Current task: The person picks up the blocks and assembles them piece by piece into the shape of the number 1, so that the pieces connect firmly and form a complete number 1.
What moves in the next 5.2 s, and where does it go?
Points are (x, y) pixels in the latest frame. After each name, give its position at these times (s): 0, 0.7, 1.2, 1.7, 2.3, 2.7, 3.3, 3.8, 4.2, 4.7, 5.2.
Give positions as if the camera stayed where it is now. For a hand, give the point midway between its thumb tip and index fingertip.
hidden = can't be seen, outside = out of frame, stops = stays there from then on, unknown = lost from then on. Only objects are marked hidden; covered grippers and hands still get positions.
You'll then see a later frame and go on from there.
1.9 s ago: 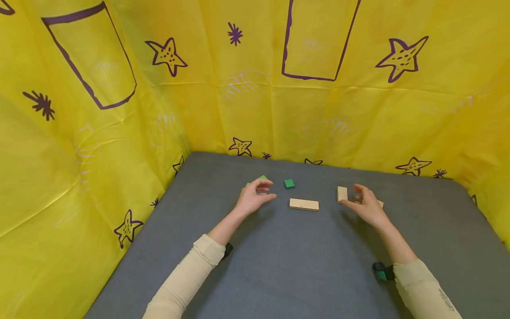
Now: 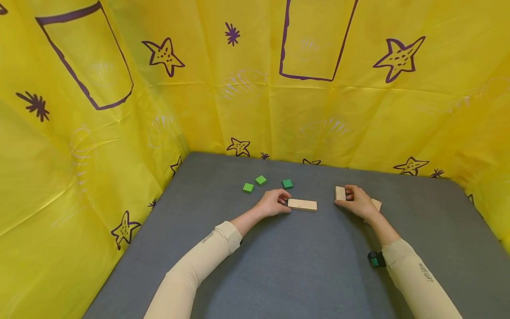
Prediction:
light wooden rectangular block: (303, 205) (303, 204) (302, 204) (303, 205) (302, 206) (302, 208) (301, 211) (300, 217) (300, 222) (302, 233) (303, 244)
left hand: (289, 205) (289, 205) (289, 205) (289, 206) (289, 206) (288, 208) (287, 212) (286, 218) (286, 224) (287, 235) (287, 245)

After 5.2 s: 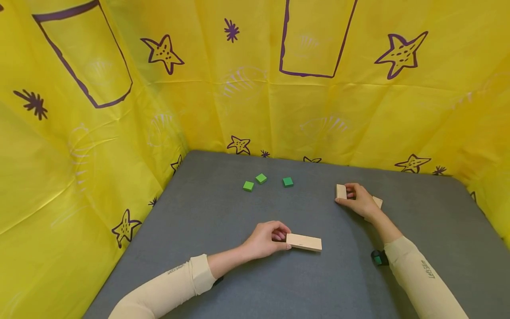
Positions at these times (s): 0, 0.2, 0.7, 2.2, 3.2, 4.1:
light wooden rectangular block: (304, 242) (305, 247) (304, 253) (302, 260) (302, 260) hidden
left hand: (288, 243) (288, 248) (288, 255) (286, 261) (285, 261) unknown

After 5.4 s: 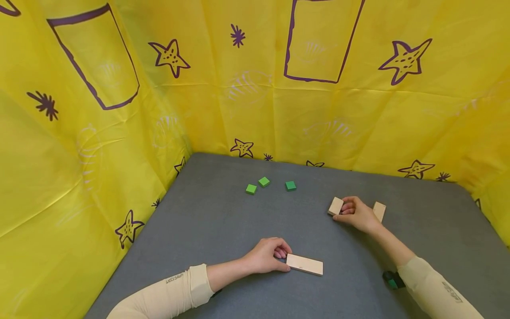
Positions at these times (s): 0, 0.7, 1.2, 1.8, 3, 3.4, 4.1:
light wooden rectangular block: (335, 206) (327, 216) (321, 223) (314, 229) (307, 243) stops
right hand: (337, 211) (328, 220) (323, 228) (315, 235) (309, 249) stops

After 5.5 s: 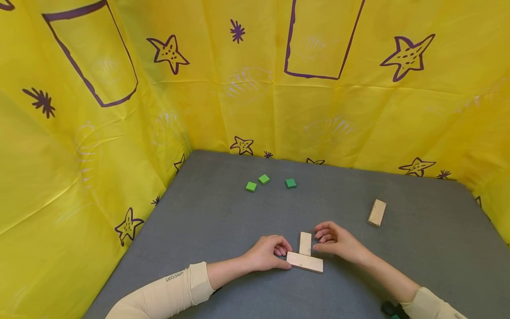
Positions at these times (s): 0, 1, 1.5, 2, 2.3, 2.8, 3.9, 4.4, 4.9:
right hand: (314, 240) (335, 232) (346, 226) (359, 218) (365, 216) (376, 210) (387, 208) (383, 212) (381, 214)

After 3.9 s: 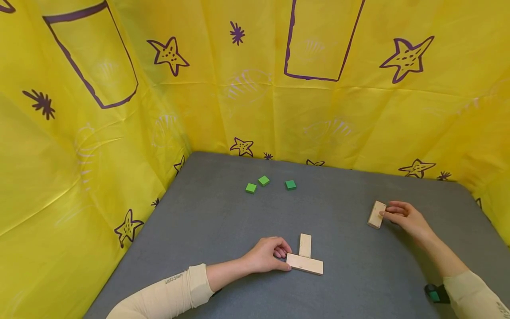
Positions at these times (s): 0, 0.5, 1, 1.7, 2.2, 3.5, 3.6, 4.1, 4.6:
light wooden rectangular block: (377, 214) (378, 214) (377, 213) (378, 213) (377, 213) (374, 209) (372, 209) (365, 207) (357, 206)
right hand: (387, 210) (383, 213) (381, 216) (380, 217) (380, 218) (379, 213) (378, 212) (370, 209) (361, 208)

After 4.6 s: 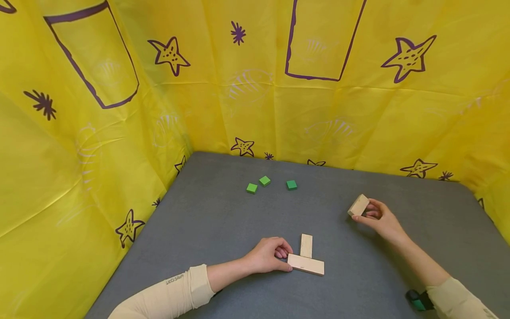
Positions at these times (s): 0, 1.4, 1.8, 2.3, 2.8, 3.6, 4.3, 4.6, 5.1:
light wooden rectangular block: (359, 206) (331, 213) (324, 214) (318, 216) (313, 218) (310, 218) stops
right hand: (362, 209) (334, 215) (327, 216) (320, 219) (315, 221) (311, 222) stops

